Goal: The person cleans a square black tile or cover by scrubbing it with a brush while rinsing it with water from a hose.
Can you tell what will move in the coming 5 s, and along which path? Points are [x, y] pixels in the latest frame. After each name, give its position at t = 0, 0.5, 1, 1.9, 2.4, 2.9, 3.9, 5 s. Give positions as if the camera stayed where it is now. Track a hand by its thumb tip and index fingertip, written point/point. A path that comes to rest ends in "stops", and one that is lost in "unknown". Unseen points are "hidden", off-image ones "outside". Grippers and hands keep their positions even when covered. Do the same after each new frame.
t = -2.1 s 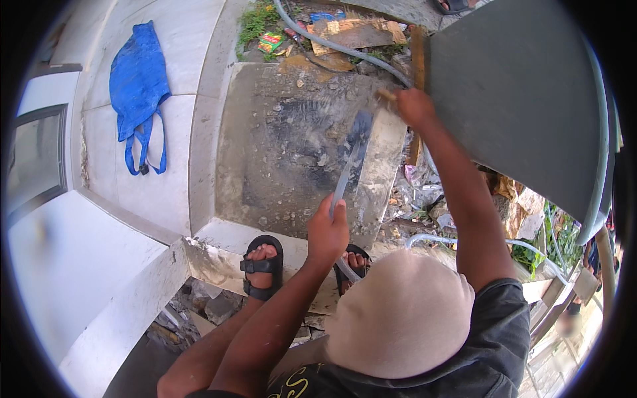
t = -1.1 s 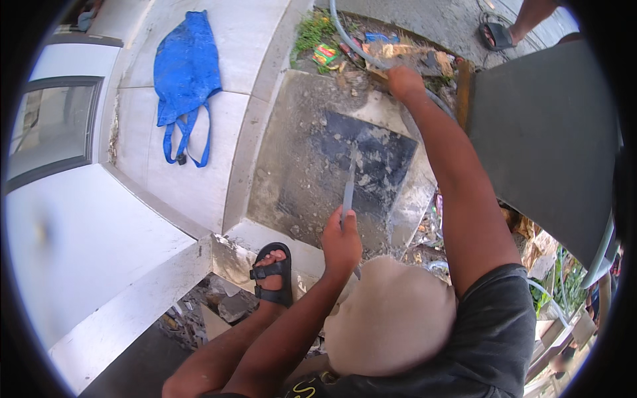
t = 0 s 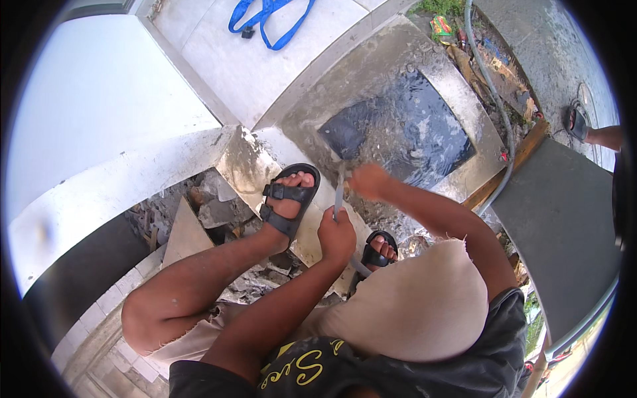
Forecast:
grey-blue water hose: [338, 200] [341, 202] [333, 199] [348, 211] [340, 200] [326, 197] [333, 191] [341, 171]
flat brown scrubbing piece: [347, 177] [359, 199] [356, 162] [329, 153] [364, 69] [308, 107] [322, 107] [345, 89]
left hand: [340, 209]/[338, 209] [342, 211]/[338, 209] [337, 209]/[336, 208] [353, 215]/[353, 218] [347, 207]/[344, 208] [332, 204]/[328, 204] [340, 198]/[337, 198] [347, 185]/[341, 182]
right hand: [359, 184]/[361, 184] [370, 214]/[372, 212] [370, 156]/[368, 156] [336, 147]/[331, 146] [361, 72]/[371, 68] [308, 114]/[315, 110] [322, 113]/[323, 104] [353, 87]/[360, 75]

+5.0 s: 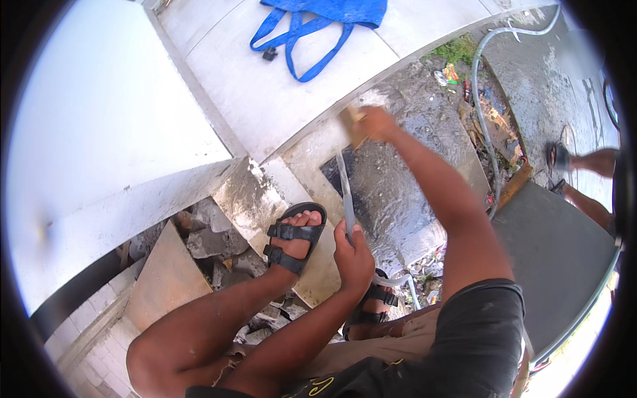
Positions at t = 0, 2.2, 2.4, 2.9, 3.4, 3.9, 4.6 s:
grey-blue water hose: [349, 214] [377, 230] [381, 225] [387, 229] [398, 237] [398, 227] [459, 273]
flat brown scrubbing piece: [351, 126] [403, 199] [416, 174] [370, 247] [451, 202] [422, 243] [478, 279]
left hand: [357, 229]/[348, 223] [373, 242]/[372, 236] [377, 236]/[377, 229] [381, 240]/[379, 230] [390, 245]/[388, 236] [395, 236]/[392, 233] [463, 269]/[457, 259]
right hand: [360, 126]/[367, 113] [419, 208]/[413, 197] [419, 189]/[418, 180] [390, 251]/[383, 243] [454, 215]/[453, 209] [425, 250]/[425, 239] [483, 283]/[480, 279]

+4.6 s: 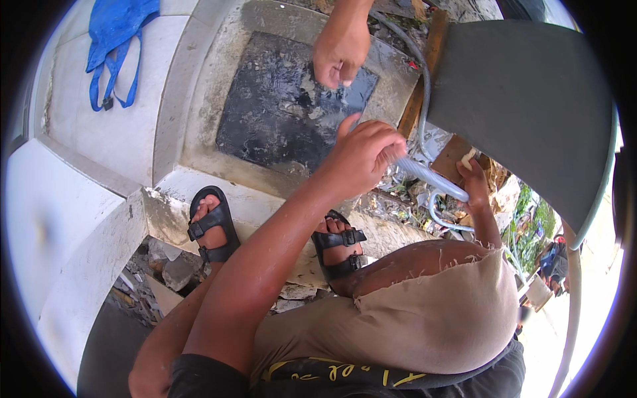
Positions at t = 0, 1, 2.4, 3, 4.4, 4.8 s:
grey-blue water hose: [410, 167] [463, 158] outside stops
flat brown scrubbing piece: [455, 159] hidden [360, 144] [346, 122] [363, 143] [387, 116]
left hand: [405, 160]/[395, 151] [438, 158]/[426, 134] [361, 107]/[373, 77] [291, 173]/[288, 136] [309, 127]/[309, 112] [304, 128]/[301, 118]
right hand: [463, 161]/[458, 158] [398, 175]/[395, 166] [369, 156]/[361, 142] [348, 143]/[346, 124] [371, 156]/[368, 144] [384, 125]/[391, 118]

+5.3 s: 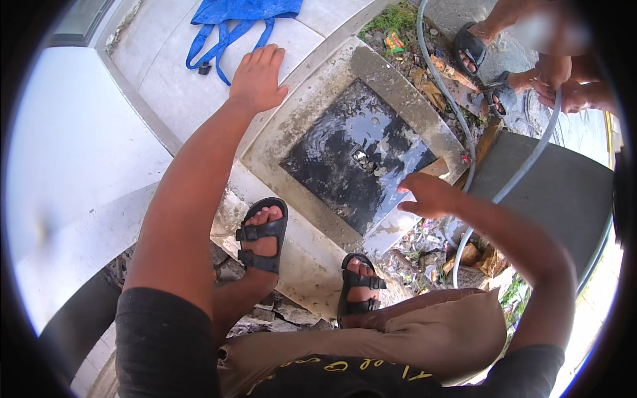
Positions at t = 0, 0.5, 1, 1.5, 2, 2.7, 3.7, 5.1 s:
right hand: [400, 201]/[401, 181] [345, 170]/[363, 167] [336, 161]/[362, 158] [338, 178]/[364, 159] [333, 164]/[358, 160] [335, 180]/[357, 159] [344, 92]/[370, 79] [378, 158]/[368, 130]

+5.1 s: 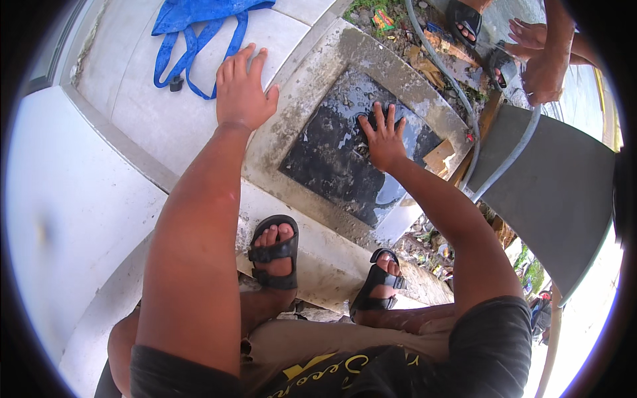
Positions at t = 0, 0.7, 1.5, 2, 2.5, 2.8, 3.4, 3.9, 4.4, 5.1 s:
left hand: [272, 85]/[264, 51] [266, 86]/[258, 52] [310, 28]/outside [314, 33]/outside [316, 33]/outside [318, 34]/outside [319, 35]/outside [314, 29]/outside stops
right hand: [377, 145]/[362, 117] [358, 152]/[363, 137] [380, 142]/[372, 134] [355, 155]/[367, 159] [409, 159]/[382, 162] [405, 160]/[372, 171] [378, 149]/[371, 152] [345, 168]/[363, 165] [329, 160]/[353, 156] [326, 163]/[349, 153]

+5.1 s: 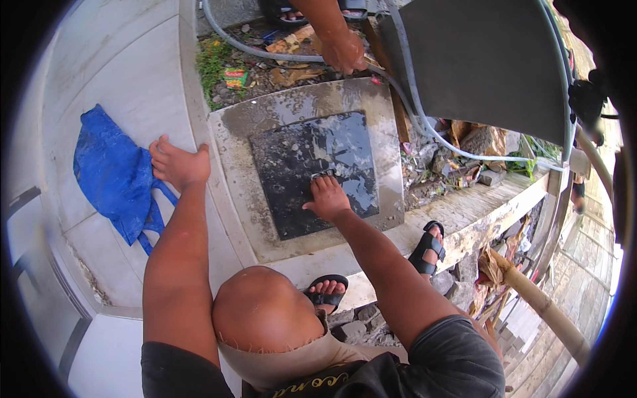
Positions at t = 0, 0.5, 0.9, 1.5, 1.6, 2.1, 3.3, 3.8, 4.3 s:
right hand: [306, 205]/[315, 183] [314, 206]/[316, 182] [315, 201]/[318, 182] [309, 199]/[318, 183] [310, 188]/[319, 176] [307, 139]/[323, 115] [333, 130]/[350, 113] [332, 151]/[331, 162] [342, 168]/[328, 175]

